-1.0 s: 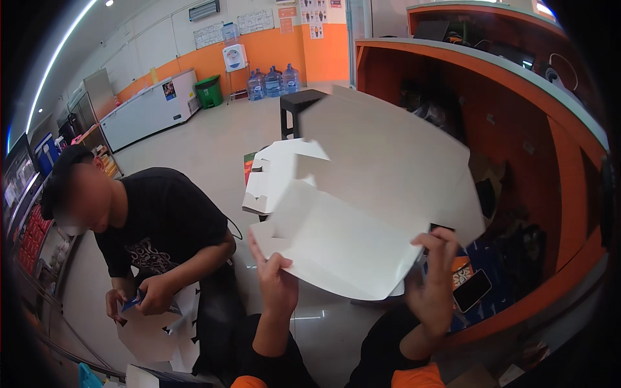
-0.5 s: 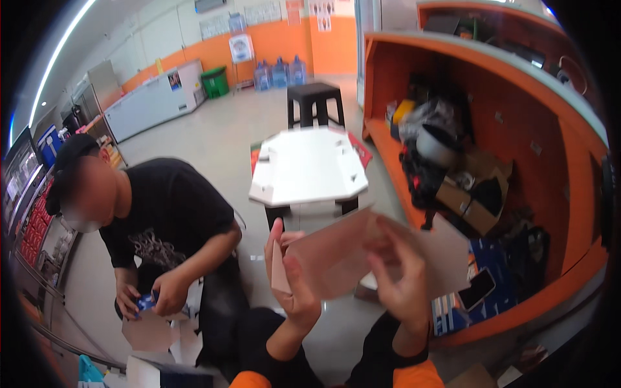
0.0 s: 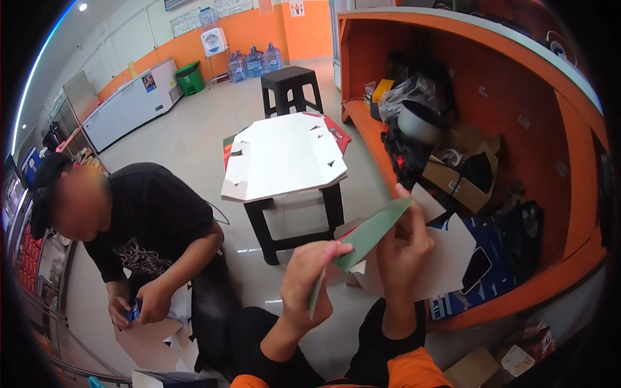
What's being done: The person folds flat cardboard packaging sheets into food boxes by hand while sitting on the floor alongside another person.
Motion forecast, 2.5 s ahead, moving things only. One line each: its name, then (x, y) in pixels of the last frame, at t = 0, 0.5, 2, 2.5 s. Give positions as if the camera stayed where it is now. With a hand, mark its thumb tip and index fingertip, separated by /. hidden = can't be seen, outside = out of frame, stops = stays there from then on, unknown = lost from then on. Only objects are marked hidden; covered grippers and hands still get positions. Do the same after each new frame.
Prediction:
red and green cardboard food box sheet with white inside: (371, 241) (346, 248) (334, 221) (339, 218)
left hand: (323, 265)/(327, 242) (285, 226)/(290, 210) (325, 256)/(310, 253) (329, 243)/(332, 240)
right hand: (392, 210)/(401, 189) (376, 218)/(368, 212) (358, 211)/(353, 197) (362, 201)/(363, 182)

